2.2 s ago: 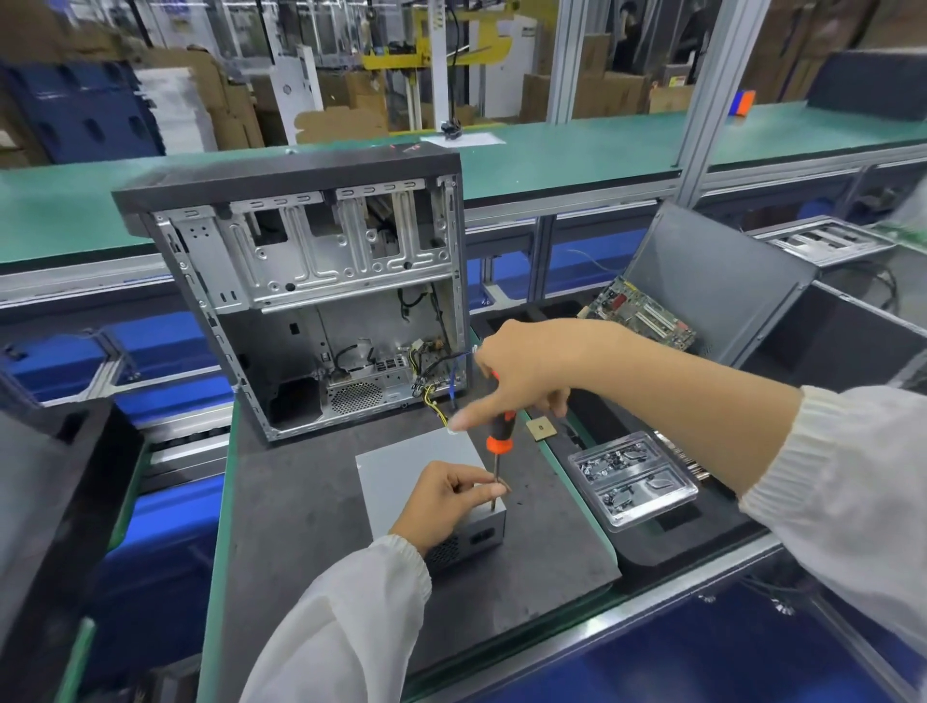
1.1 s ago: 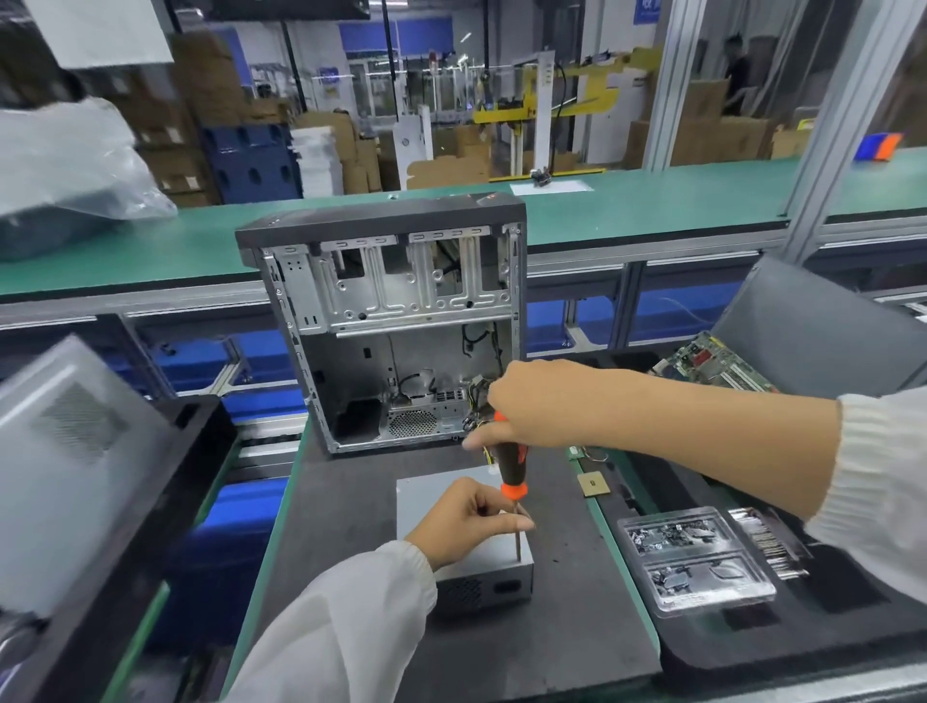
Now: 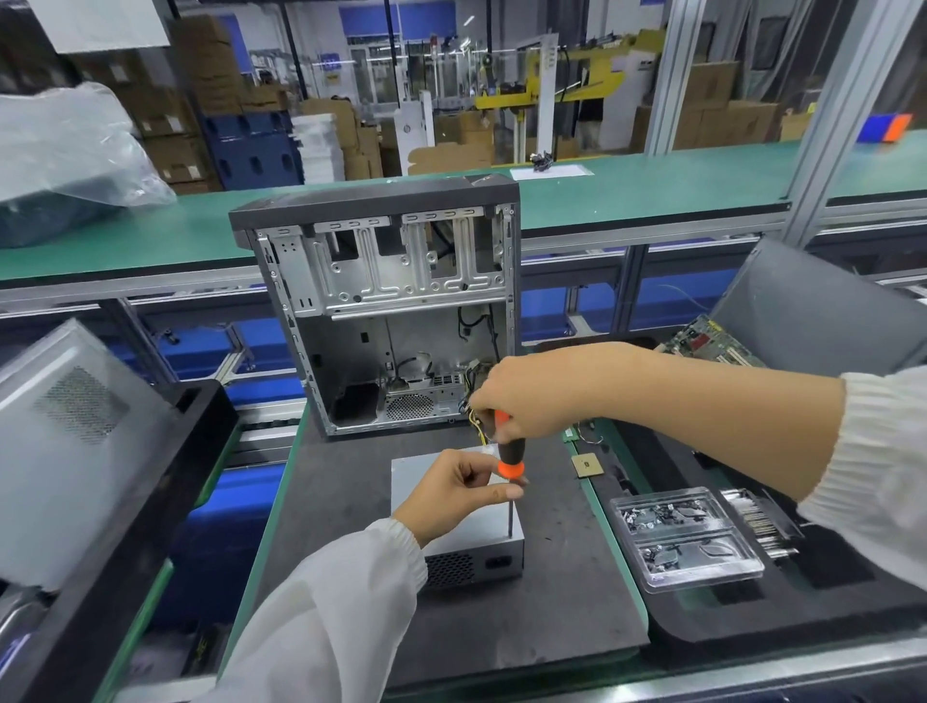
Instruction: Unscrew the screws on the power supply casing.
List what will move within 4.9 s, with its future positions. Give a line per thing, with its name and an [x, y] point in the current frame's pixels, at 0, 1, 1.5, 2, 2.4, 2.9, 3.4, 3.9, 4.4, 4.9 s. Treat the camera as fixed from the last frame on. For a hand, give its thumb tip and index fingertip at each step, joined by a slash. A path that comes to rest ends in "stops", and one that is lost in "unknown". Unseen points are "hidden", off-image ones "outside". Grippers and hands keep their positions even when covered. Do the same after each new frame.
orange and black screwdriver: [511, 458] [514, 461] [513, 463] [513, 466] [511, 456] [515, 455] [512, 457] [515, 454] [472, 418] [408, 445]
left hand: [521, 484]/[528, 478] [526, 482]/[506, 484] [526, 489]/[500, 495] [527, 487]/[517, 486] [516, 480]/[516, 479] [519, 479]/[518, 481] [524, 490]/[513, 490] [519, 535]/[504, 530] [396, 478]/[398, 483] [315, 579]/[337, 571]
right hand: [491, 432]/[501, 423] [480, 436]/[522, 415] [465, 441]/[520, 422] [462, 446]/[528, 426] [505, 454]/[490, 419] [496, 452]/[494, 417] [474, 453]/[505, 419] [516, 443]/[499, 436] [471, 401]/[478, 390] [383, 427]/[400, 399]

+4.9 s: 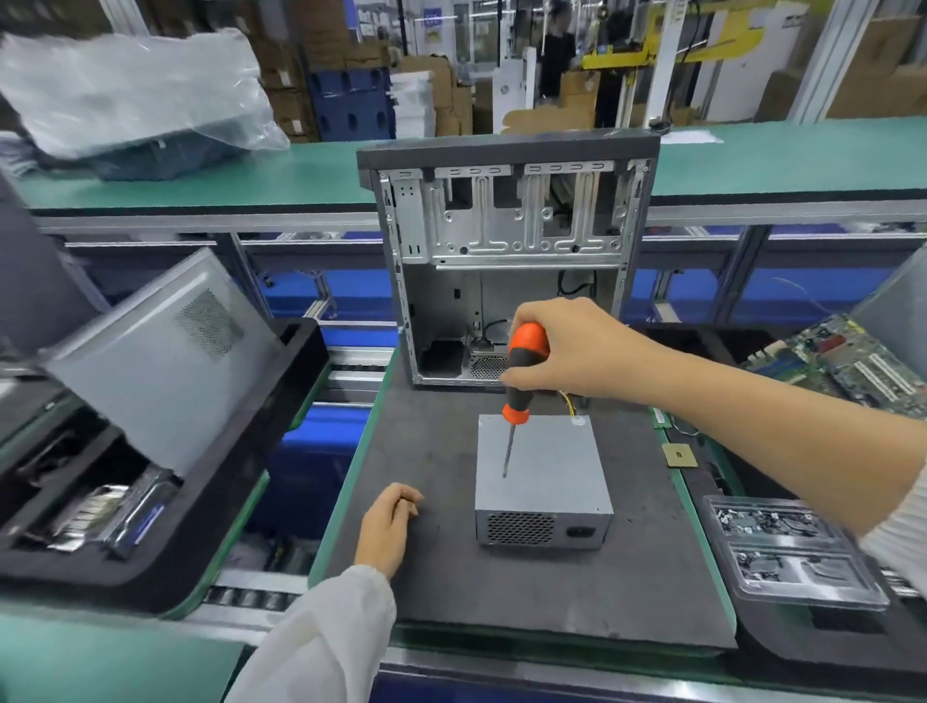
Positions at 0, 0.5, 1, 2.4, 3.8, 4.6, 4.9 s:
orange and black screwdriver: [519, 397] [498, 417] [495, 422] [488, 435] [474, 433] stops
left hand: [397, 512]/[419, 509] [394, 515]/[422, 505] [435, 487]/[437, 474] [487, 486]/[501, 473] [493, 458]/[507, 464] [500, 457]/[512, 471] [503, 454]/[511, 471]
right hand: [497, 375]/[514, 350] [476, 390]/[491, 366] [477, 395]/[488, 373] [484, 431]/[466, 408] [475, 415]/[450, 406] [484, 426]/[454, 401] [462, 401]/[474, 387]

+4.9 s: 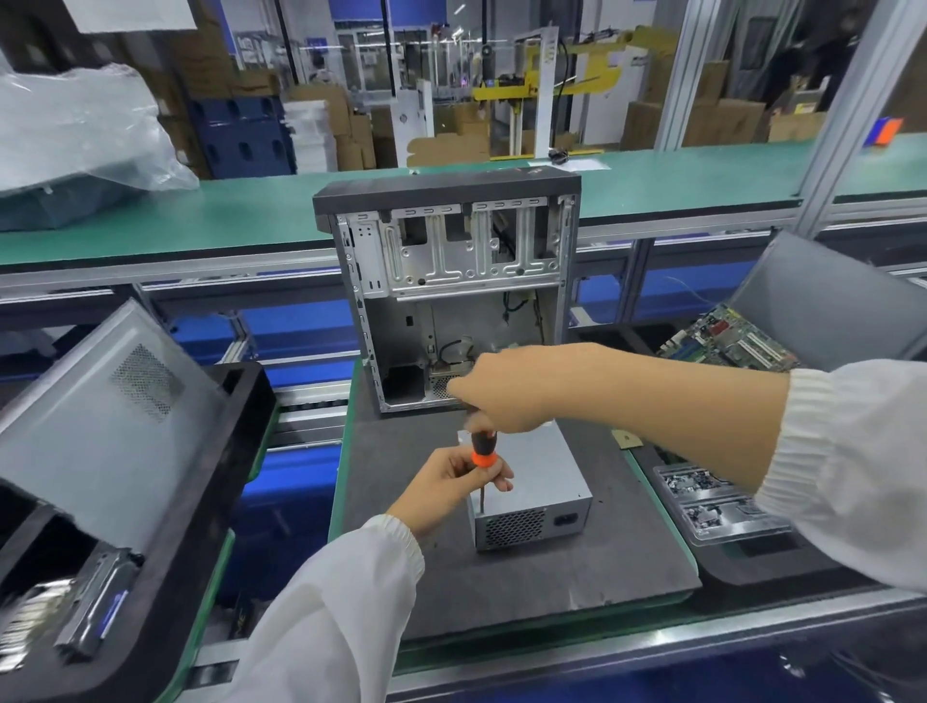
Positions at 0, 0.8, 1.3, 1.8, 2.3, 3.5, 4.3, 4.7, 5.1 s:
orange and black screwdriver: [484, 448] [487, 446] [490, 447] [482, 443] [489, 443] [503, 414] [512, 446] [544, 436] [577, 440]
left hand: [502, 460]/[511, 474] [502, 462]/[512, 473] [503, 463]/[516, 468] [502, 460]/[510, 473] [503, 460]/[513, 474] [491, 505]/[485, 500] [386, 553]/[388, 550] [391, 514]/[394, 522] [474, 453]/[483, 444]
right hand: [466, 419]/[472, 405] [492, 423]/[462, 412] [458, 445]/[462, 391] [446, 420]/[483, 385] [473, 406]/[474, 392] [484, 382]/[513, 373] [527, 450]/[529, 457] [546, 452]/[560, 437] [557, 452]/[559, 455]

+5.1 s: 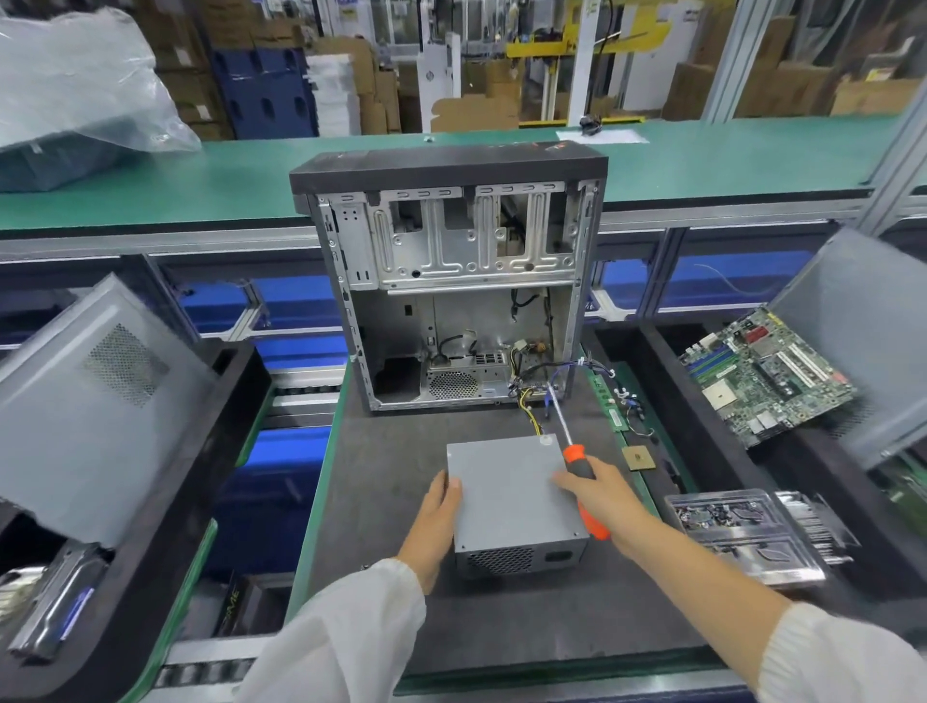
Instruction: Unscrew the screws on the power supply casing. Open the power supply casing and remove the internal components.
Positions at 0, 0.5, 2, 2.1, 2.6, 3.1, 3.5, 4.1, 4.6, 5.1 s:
orange and black screwdriver: [579, 467] [580, 452] [440, 429] [437, 433] [472, 440] [533, 416] [543, 416] [553, 416] [533, 428] [570, 390]
power supply unit with cables: [517, 539] [517, 539] [517, 539] [517, 539] [517, 539] [547, 522] [544, 525] [533, 503] [523, 513] [517, 517]
grey metal power supply cover: [514, 491] [518, 478] [372, 435] [371, 436] [398, 453] stops
left hand: [460, 476]/[471, 464] [467, 468]/[464, 441] [323, 472]/[334, 467] [325, 468]/[335, 459] [344, 472]/[339, 458] [393, 477]/[375, 442] [504, 489]/[473, 508] [470, 456]/[463, 473] [439, 477]/[448, 494] [433, 494]/[439, 509]
right hand: [555, 479]/[557, 481] [556, 474]/[556, 464] [437, 444]/[421, 393] [439, 449]/[419, 396] [470, 445]/[470, 435] [522, 435]/[538, 428] [534, 434]/[554, 427] [541, 432]/[557, 424] [526, 443]/[537, 438] [555, 401]/[565, 405]

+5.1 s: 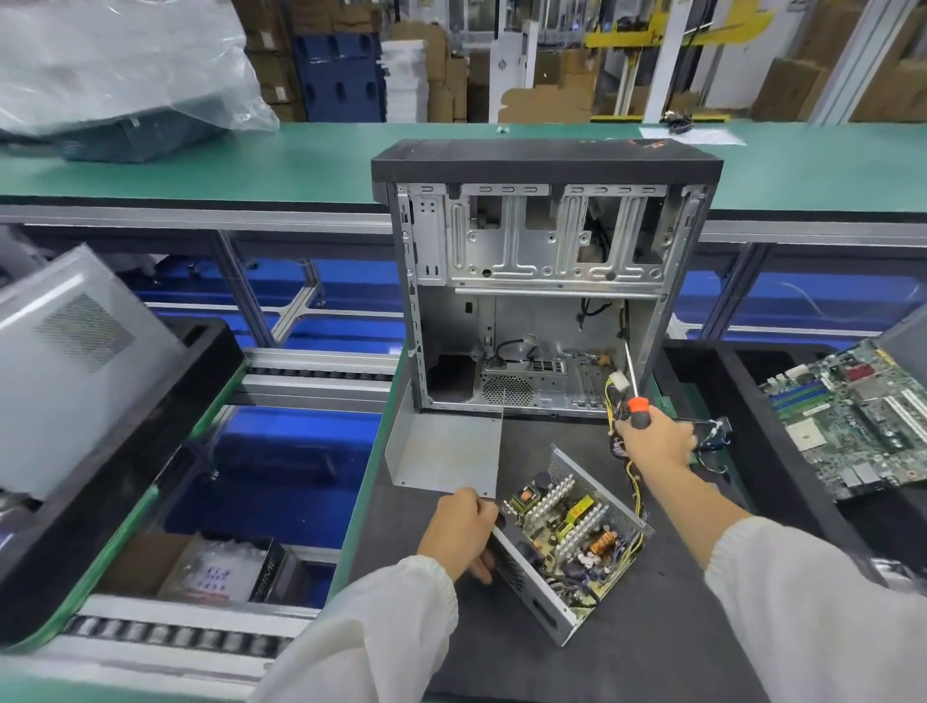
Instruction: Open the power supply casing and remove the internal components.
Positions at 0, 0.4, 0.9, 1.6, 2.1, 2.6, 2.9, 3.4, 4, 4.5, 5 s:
orange and black screwdriver: [639, 413] [625, 420] [586, 430] [777, 423] [726, 401] [652, 586] [699, 538] [711, 471] [701, 425] [650, 360] [607, 379]
power supply unit with cables: [568, 542] [569, 542] [570, 533] [582, 526] [593, 528] [594, 543] [607, 570] [631, 531] [633, 522] [628, 523] [621, 520]
left hand: [483, 508]/[489, 525] [483, 510]/[490, 526] [488, 515]/[490, 529] [500, 511]/[509, 526] [505, 505]/[512, 529] [520, 543]/[506, 559] [538, 513]/[520, 545] [560, 451]/[547, 485] [538, 456]/[551, 469] [555, 480]/[563, 457] [556, 479]/[562, 460]
right hand: [620, 423]/[630, 429] [607, 442]/[595, 430] [587, 448]/[569, 439] [739, 436]/[748, 387] [698, 421]/[690, 387] [614, 616]/[622, 606] [650, 557]/[660, 555] [668, 474]/[678, 482] [686, 436]/[679, 422] [663, 325]/[685, 324] [593, 335]/[628, 334]

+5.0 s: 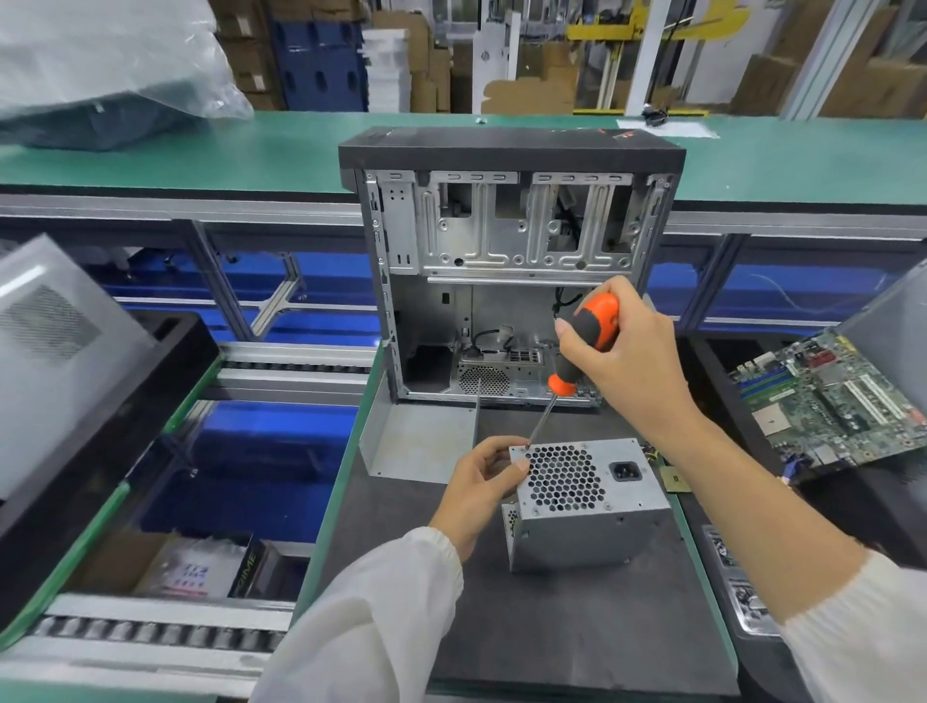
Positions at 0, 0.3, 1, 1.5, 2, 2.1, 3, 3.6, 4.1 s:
orange and black screwdriver: [571, 364] [568, 364] [574, 364] [535, 366] [544, 363] [543, 365] [560, 369] [556, 361] [524, 384]
right hand: [556, 321]/[591, 320] [554, 321]/[584, 319] [562, 321]/[594, 320] [499, 317]/[559, 326] [518, 325]/[549, 323] [521, 335]/[538, 329] [572, 363]/[571, 346] [523, 351]/[583, 342] [524, 358]/[512, 368]

